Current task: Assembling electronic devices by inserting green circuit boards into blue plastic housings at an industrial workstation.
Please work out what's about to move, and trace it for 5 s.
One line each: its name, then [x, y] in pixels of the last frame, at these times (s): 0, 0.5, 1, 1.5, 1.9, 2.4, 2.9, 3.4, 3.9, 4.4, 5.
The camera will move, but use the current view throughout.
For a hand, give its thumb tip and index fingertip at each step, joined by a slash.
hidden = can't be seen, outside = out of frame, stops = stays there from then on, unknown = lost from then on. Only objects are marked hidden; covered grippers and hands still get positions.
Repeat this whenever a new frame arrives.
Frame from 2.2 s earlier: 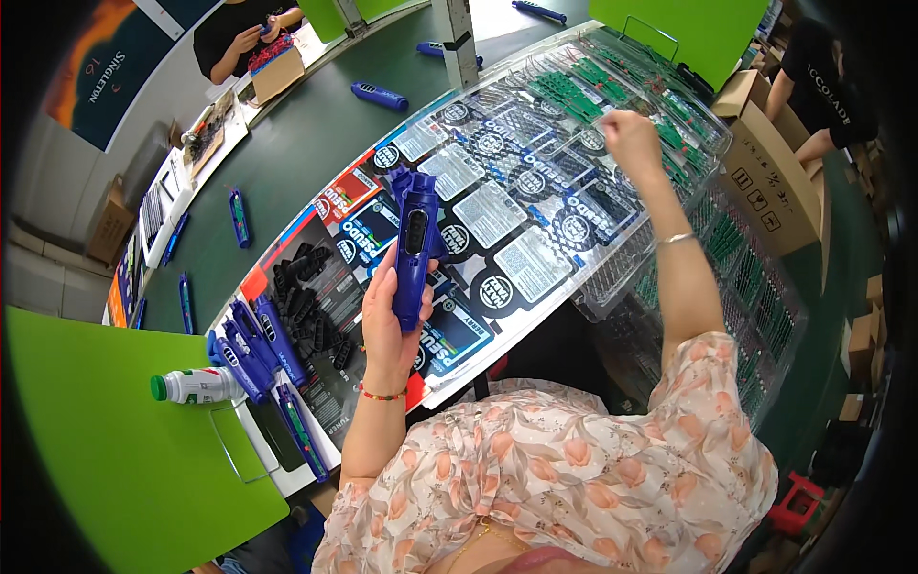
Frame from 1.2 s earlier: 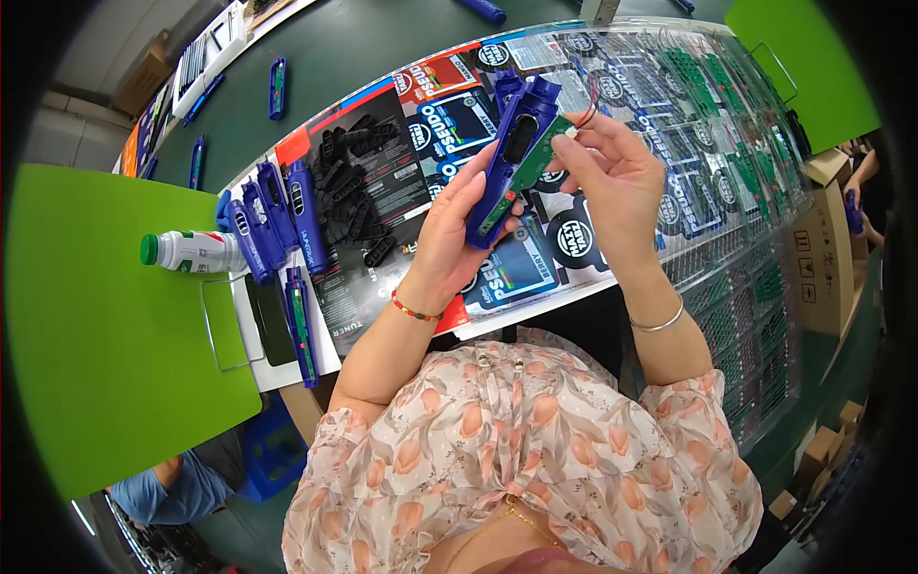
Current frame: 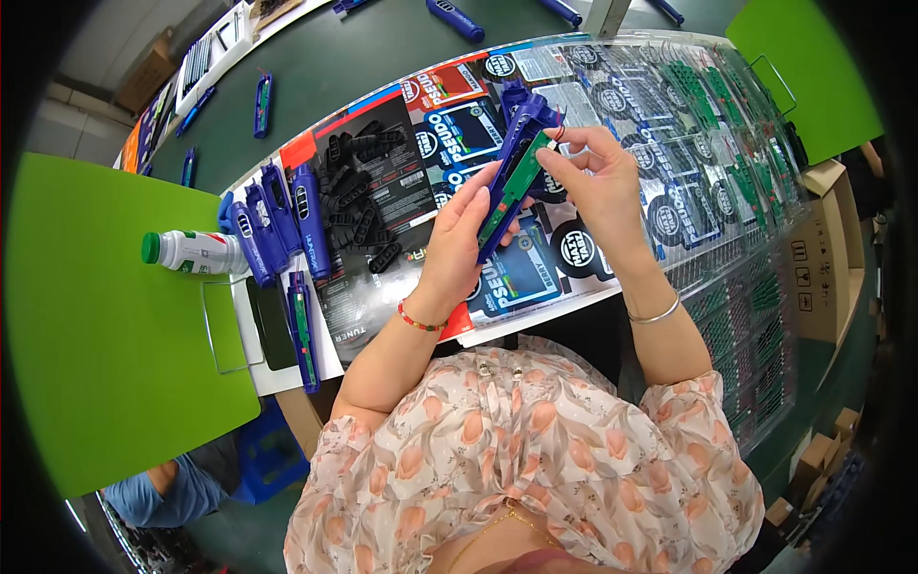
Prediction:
blue plastic housing: [509, 181] [505, 166] [323, 67] [349, 30] [229, 118] stops
blue plastic housing: [455, 17] [455, 17] [455, 17] [455, 17] [455, 17] [379, 34] [434, 178] [473, 206] [530, 198] [520, 199] [464, 199]
green circuit board with wires: [514, 188] [505, 165] [323, 58] [347, 30] [229, 118] stops
black oval button insert: hidden hidden hidden hidden hidden [412, 179] [463, 164] [483, 165] [496, 165] [490, 166] [471, 169]
left hand: [486, 188]/[502, 162] [504, 195]/[503, 161] [337, 75]/[336, 62] [347, 52]/[339, 49] [389, 30]/[371, 21] [378, 46]/[378, 33] [424, 170]/[438, 146] [457, 194]/[463, 158] [474, 190]/[481, 153] [470, 190]/[477, 155] [447, 195]/[459, 162]
right hand: [544, 156]/[547, 139] [520, 159]/[560, 100] [435, 182]/[429, 169] [399, 260]/[393, 255] [395, 247]/[389, 240] [428, 182]/[413, 170] [482, 160]/[473, 143] [488, 169]/[489, 153] [613, 129]/[616, 123] [731, 172]/[735, 157] [620, 122]/[618, 93]

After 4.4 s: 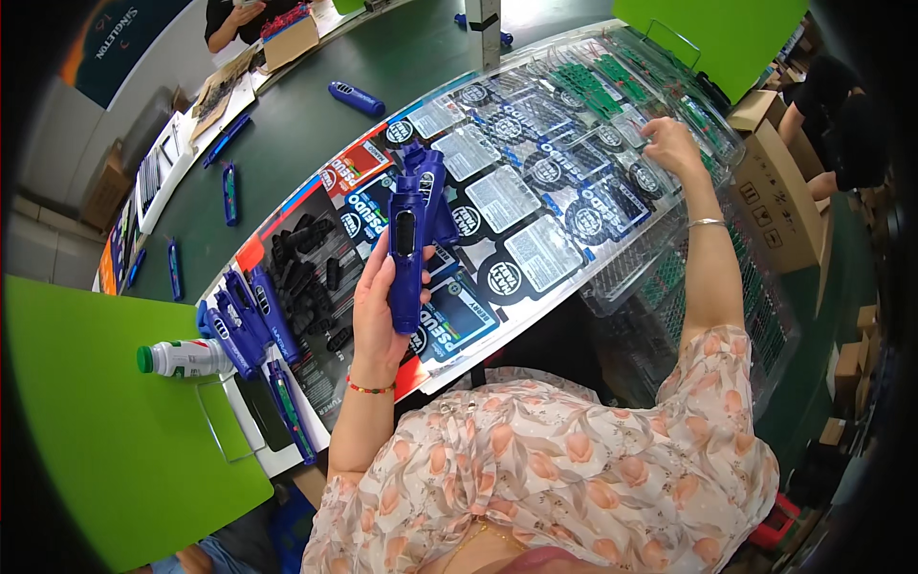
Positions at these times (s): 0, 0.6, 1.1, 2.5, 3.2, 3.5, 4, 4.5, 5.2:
blue plastic housing: [406, 261] [363, 274] [352, 277] [245, 232] [244, 150] [230, 188] stops
blue plastic housing: [356, 99] [356, 99] [356, 99] [356, 99] [356, 99] [266, 130] [327, 209] [378, 242] [402, 240]
green circuit board with wires: hidden [473, 158] [368, 278] [237, 224] [244, 150] [230, 188] stops
black oval button insert: [404, 231] [389, 238] [388, 241] hidden hidden hidden hidden hidden hidden
black oval button insert: hidden hidden hidden hidden hidden [378, 169] [369, 149] [393, 205] [393, 220]
left hand: [391, 257]/[393, 224] [372, 267]/[380, 234] [367, 270]/[375, 237] [288, 212]/[274, 194] [259, 171]/[249, 170] [316, 137]/[292, 132] [336, 199]/[348, 174] [370, 237]/[378, 208] [371, 248]/[380, 221]
right hand: [650, 150]/[650, 134] [486, 159]/[481, 132] [398, 237]/[394, 204] [376, 239]/[366, 216] [365, 246]/[353, 237] [386, 171]/[385, 157] [372, 156]/[369, 137] [399, 206]/[400, 183] [578, 123]/[576, 121]

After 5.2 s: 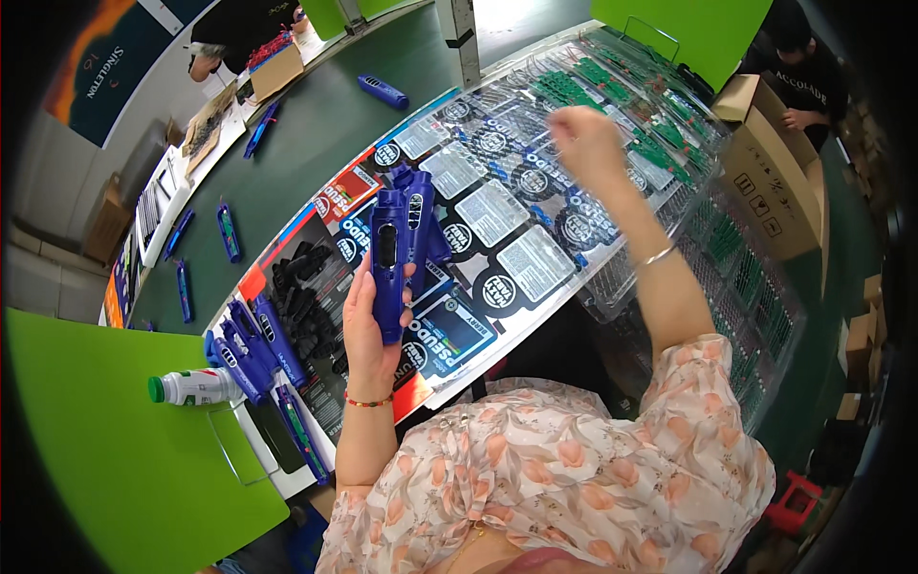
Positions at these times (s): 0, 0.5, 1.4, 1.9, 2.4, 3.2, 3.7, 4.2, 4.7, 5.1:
blue plastic housing: [387, 265] [383, 272] [362, 280] [359, 285] [354, 292] [330, 281] [222, 236] [239, 188] [220, 238] [220, 238]
blue plastic housing: [383, 92] [383, 92] [383, 92] [383, 92] [383, 92] [383, 92] [383, 92] [383, 92] [261, 144] [276, 235]
green circuit board with wires: hidden hidden [378, 285] [370, 290] [363, 296] [327, 280] [217, 228] [238, 188] [220, 238] [220, 238]
left hand: [367, 273]/[373, 245] [374, 270]/[382, 240] [374, 275]/[385, 242] [374, 274]/[385, 242] [370, 274]/[385, 243] [379, 274]/[371, 244] [256, 216]/[251, 205] [252, 205]/[250, 204] [317, 153]/[297, 145] [325, 212]/[335, 188]
right hand: [558, 131]/[557, 130] [650, 159]/[648, 147] [413, 249]/[400, 228] [408, 238]/[398, 221] [407, 237]/[402, 219] [383, 256]/[393, 179] [355, 255]/[344, 248] [347, 247]/[338, 247] [377, 167]/[372, 159] [377, 168]/[366, 153]

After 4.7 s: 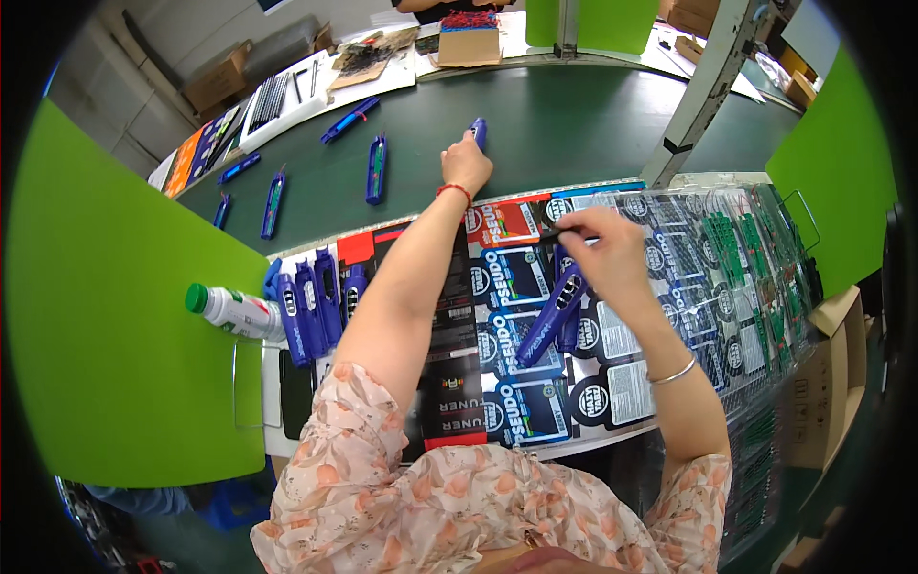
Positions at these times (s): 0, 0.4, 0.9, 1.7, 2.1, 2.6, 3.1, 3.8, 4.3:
blue plastic housing: [478, 135] [516, 293] [547, 403] [618, 415] [592, 402] [566, 405] [548, 408] [539, 405] [529, 396]
green circuit board with wires: hidden hidden hidden hidden [772, 291] [581, 420] [551, 417] [540, 408] [533, 379]
black oval button insert: [552, 235] [559, 243] [555, 313] [576, 336] [572, 332] [564, 335] [560, 340] [553, 339] hidden
left hand: [485, 154]/[468, 133] [496, 243]/[511, 219] [515, 328]/[532, 296] [552, 349]/[567, 319] [547, 346]/[559, 314] [532, 349]/[551, 318] [524, 357]/[547, 324] [521, 355]/[542, 323] [531, 368]/[531, 320]
right hand: [568, 232]/[567, 221] [579, 243]/[577, 221] [559, 318]/[563, 309] [750, 296]/[746, 293] [762, 294]/[767, 277] [609, 365]/[609, 333] [583, 363]/[578, 334] [577, 355]/[573, 327] [551, 347]/[565, 309]

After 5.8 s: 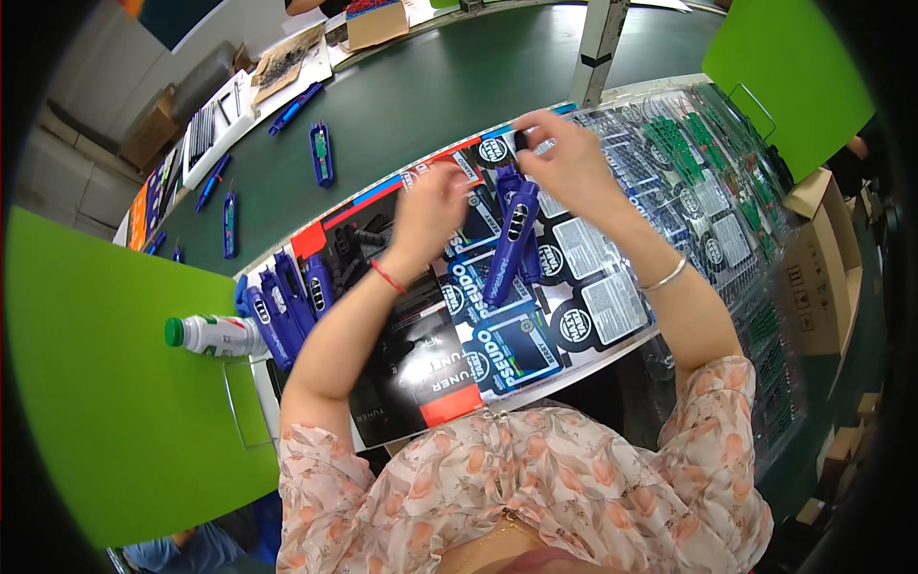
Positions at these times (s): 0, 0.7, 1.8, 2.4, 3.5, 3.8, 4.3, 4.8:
blue plastic housing: [511, 244] [500, 301] [510, 289] [494, 280] stops
green circuit board with wires: hidden hidden hidden hidden hidden hidden [580, 158] [519, 283]
bunch of green circuit boards: [671, 146] [671, 146] [671, 146] [660, 137] [615, 162] [604, 193] [577, 215] [577, 215]
black oval button insert: [521, 141] [514, 261] [511, 258] [491, 257] [489, 256] [488, 256] [488, 253] [492, 249]
left hand: [462, 183]/[451, 172] [484, 288]/[487, 245] [494, 284]/[496, 244] [476, 282]/[473, 246] [473, 284]/[471, 249] [472, 283]/[470, 247] [469, 281]/[471, 244] [470, 280]/[475, 240]
right hand: [523, 157]/[517, 135] [527, 254]/[526, 235] [634, 152]/[635, 147] [657, 139]/[671, 130] [598, 163]/[605, 155] [582, 151]/[593, 153] [592, 145]/[579, 131] [548, 246]/[549, 223]

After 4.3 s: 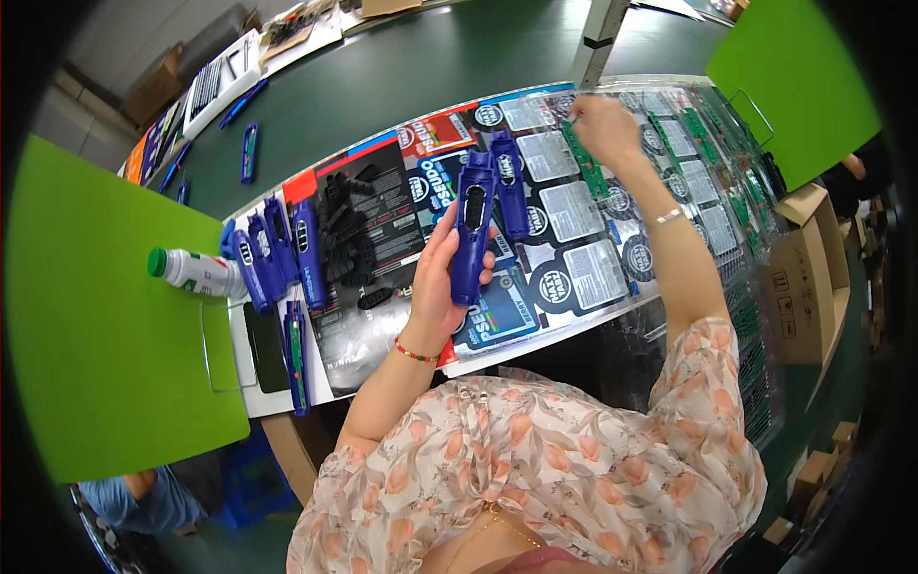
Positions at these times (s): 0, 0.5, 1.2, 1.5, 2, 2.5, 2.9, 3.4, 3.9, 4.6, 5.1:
blue plastic housing: [470, 230] [463, 234] [465, 243] [464, 244] [463, 248] [465, 248] [472, 251] [470, 229] [357, 124] [346, 85] [342, 95]
green circuit board with wires: [572, 132] [475, 242] [466, 256] [466, 257] [466, 257] [466, 258] [468, 254] [468, 225] [356, 110] [346, 85] [342, 93]
left hand: [452, 231]/[458, 198] [454, 229]/[461, 194] [464, 236]/[475, 195] [466, 235]/[474, 194] [468, 235]/[476, 195] [468, 237]/[478, 198] [471, 237]/[479, 201] [481, 238]/[471, 203] [362, 124]/[354, 108] [341, 98]/[331, 94] [525, 177]/[507, 139]
right hand: [584, 120]/[573, 107] [532, 194]/[534, 173] [518, 206]/[516, 184] [520, 204]/[516, 185] [517, 204]/[516, 190] [512, 206]/[513, 190] [508, 205]/[513, 188] [498, 207]/[511, 140] [474, 176]/[470, 157] [378, 192]/[372, 184] [549, 112]/[546, 104]

